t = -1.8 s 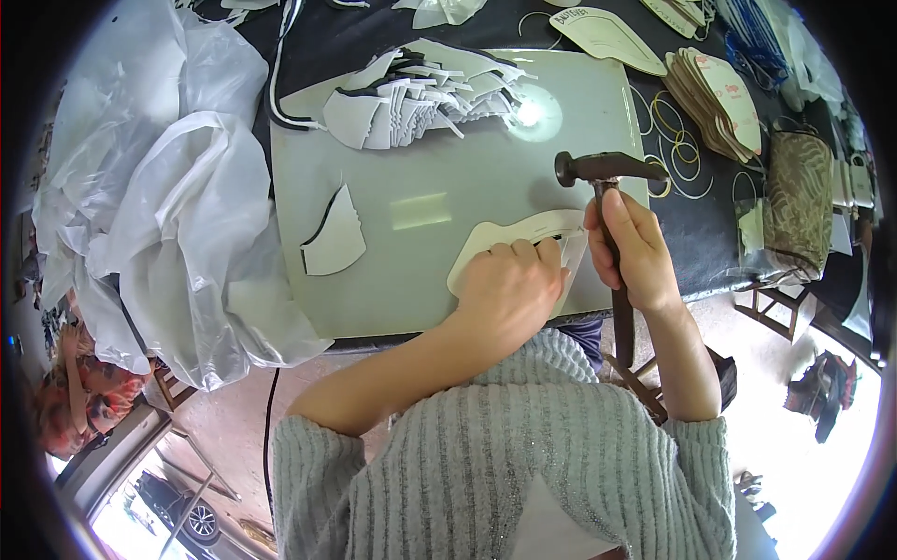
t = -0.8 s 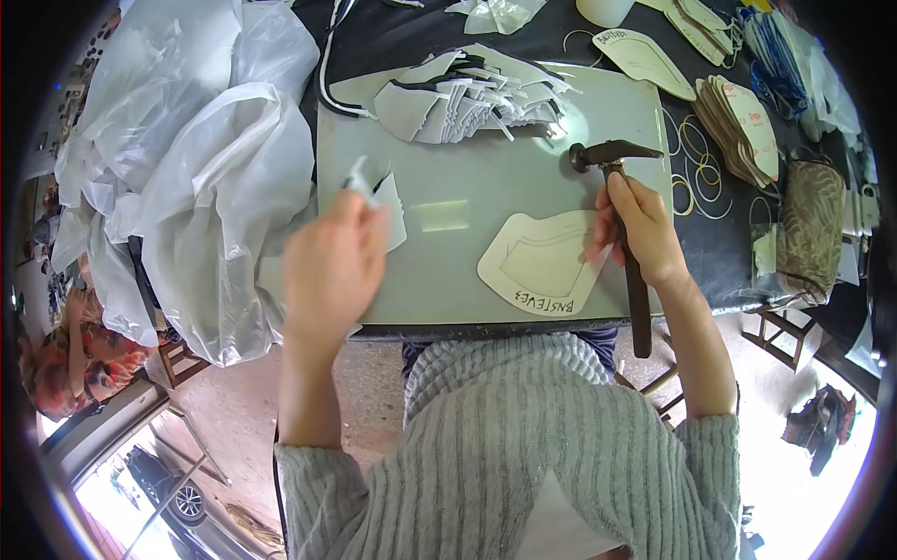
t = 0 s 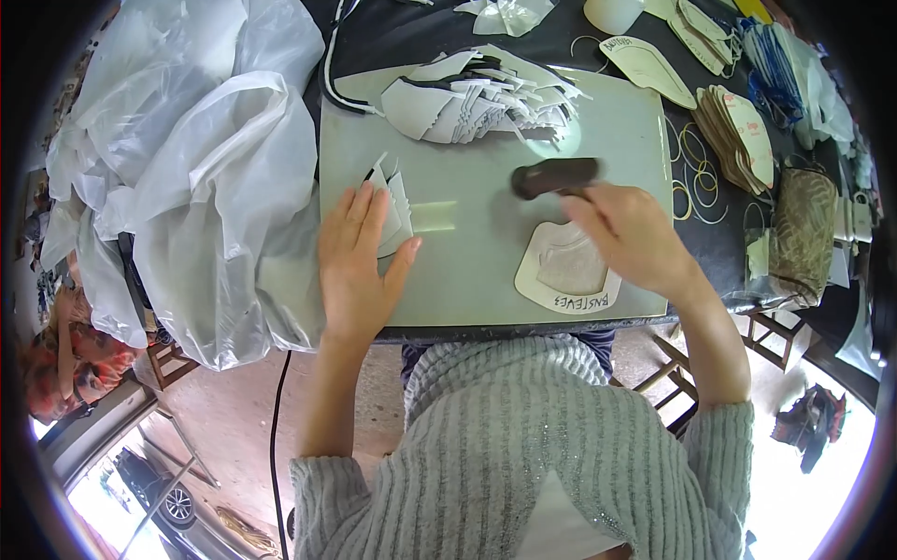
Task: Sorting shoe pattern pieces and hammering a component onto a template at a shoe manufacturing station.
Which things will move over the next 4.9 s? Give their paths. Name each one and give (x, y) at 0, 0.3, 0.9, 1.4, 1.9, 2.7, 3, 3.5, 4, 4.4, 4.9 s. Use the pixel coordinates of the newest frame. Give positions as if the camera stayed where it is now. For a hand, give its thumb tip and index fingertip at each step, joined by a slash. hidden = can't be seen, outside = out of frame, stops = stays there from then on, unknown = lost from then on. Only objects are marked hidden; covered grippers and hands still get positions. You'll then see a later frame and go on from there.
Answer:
hammer with dark wooden handle: (577, 188) (434, 166) (465, 149) (612, 192) (649, 260) (644, 255) (642, 254) (642, 252) (641, 252) (629, 242) (627, 239)
white shoe piece with black trim: (385, 207) (388, 213) (376, 210) (384, 234) stops
white shoe piece with black trim: (413, 106) (413, 106) (413, 106) (409, 105) (466, 123) (580, 257) (583, 258) (586, 256) (586, 259) (585, 264) (573, 265)
left hand: (405, 240)/(376, 192) (417, 238)/(382, 197) (397, 221)/(358, 193) (407, 114)/(394, 74) (470, 128)/(449, 131) (587, 260)/(565, 247) (586, 258)/(564, 249) (585, 257)/(560, 249) (581, 256)/(558, 245) (577, 259)/(554, 252) (544, 260)/(528, 259)
right hand: (565, 200)/(574, 202) (412, 178)/(452, 171) (447, 164)/(488, 172) (592, 187)/(602, 210) (647, 215)/(631, 245) (647, 209)/(627, 239) (642, 208)/(628, 239) (643, 208)/(629, 239) (643, 208)/(627, 238) (621, 223)/(607, 241) (619, 223)/(608, 242)

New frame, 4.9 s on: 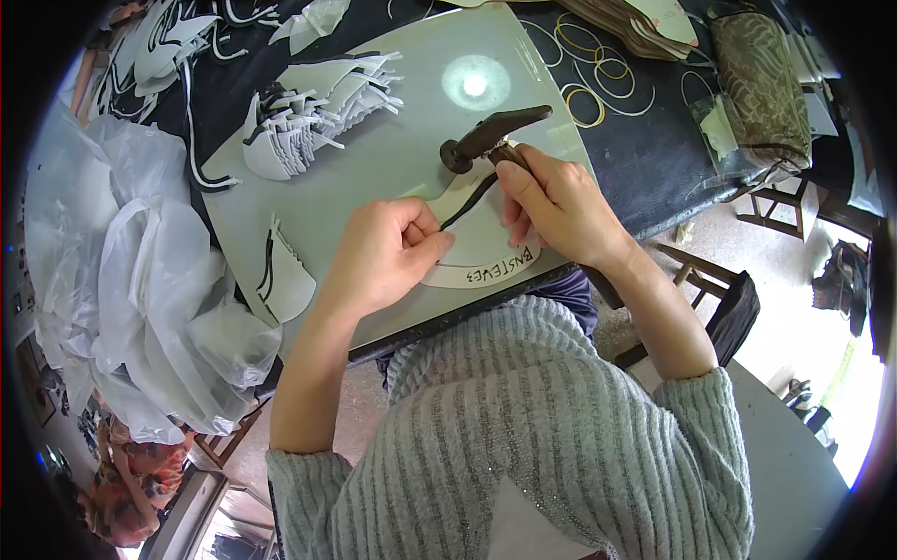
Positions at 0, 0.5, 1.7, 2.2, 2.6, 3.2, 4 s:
hammer with dark wooden handle: (526, 179) (523, 184) (535, 204) (529, 215) (557, 199) (557, 173) (558, 190)
left hand: (445, 239)/(429, 245) (454, 255)/(439, 262) (457, 261)/(443, 270) (460, 262)/(442, 280) (488, 311)/(481, 242) (468, 232)/(457, 197) (472, 207)/(473, 196)
right hand: (502, 168)/(508, 191) (499, 177)/(505, 190) (504, 217)/(522, 218) (499, 241)/(519, 226) (532, 196)/(528, 204) (536, 200)/(572, 194) (537, 203)/(569, 193)

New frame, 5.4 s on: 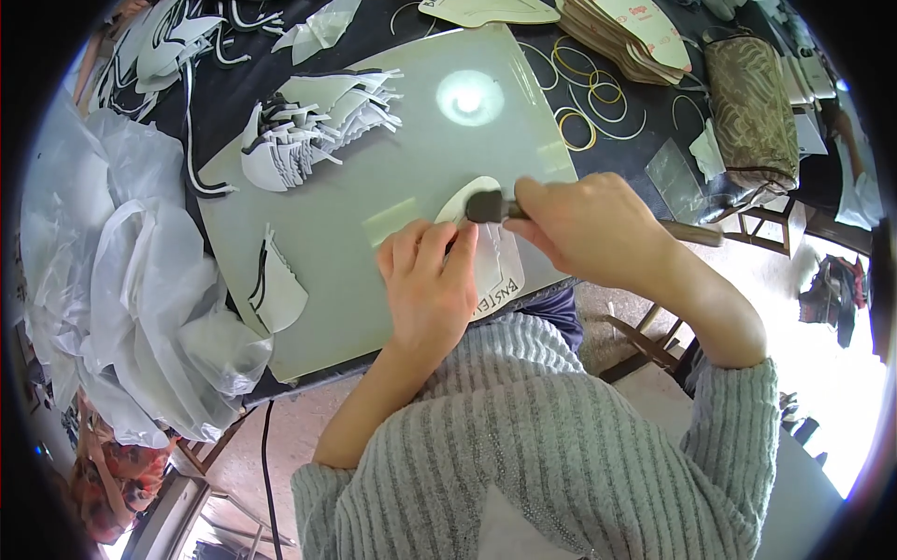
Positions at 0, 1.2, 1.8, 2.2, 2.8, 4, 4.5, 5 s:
hammer with dark wooden handle: (547, 214) (550, 202) (539, 217) (532, 215) (526, 211) (514, 225) (519, 229) (520, 212)
cream template marked BNSTEVE3: (474, 256) (466, 255) (465, 255) (463, 255) (446, 250) stops
white shoe piece with black trim: (482, 255) (473, 255) (471, 261) (471, 258) (453, 255) stops
left hand: (459, 250)/(471, 226) (444, 257)/(456, 237) (451, 250)/(454, 236) (453, 259)/(453, 243) (434, 259)/(445, 232) (438, 259)/(449, 233) (436, 258)/(445, 234) (436, 236)/(431, 221)
right hand: (518, 227)/(547, 211) (510, 218)/(547, 202) (506, 235)/(546, 218) (504, 234)/(542, 217) (511, 237)/(549, 222) (510, 232)/(525, 218) (503, 236)/(525, 218) (503, 231)/(529, 211)

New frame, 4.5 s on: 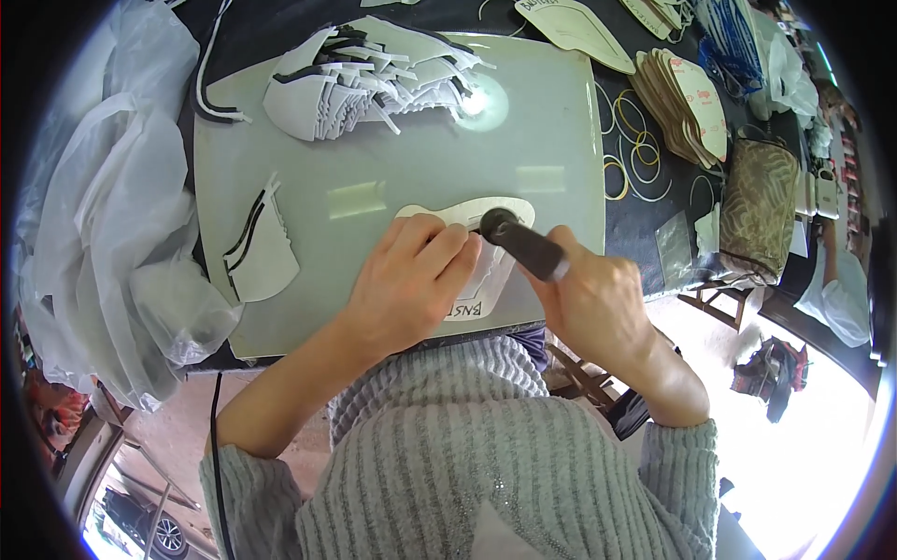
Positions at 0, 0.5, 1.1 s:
left hand: (451, 261)/(472, 241) (460, 240)/(463, 224) (453, 267)/(468, 240)

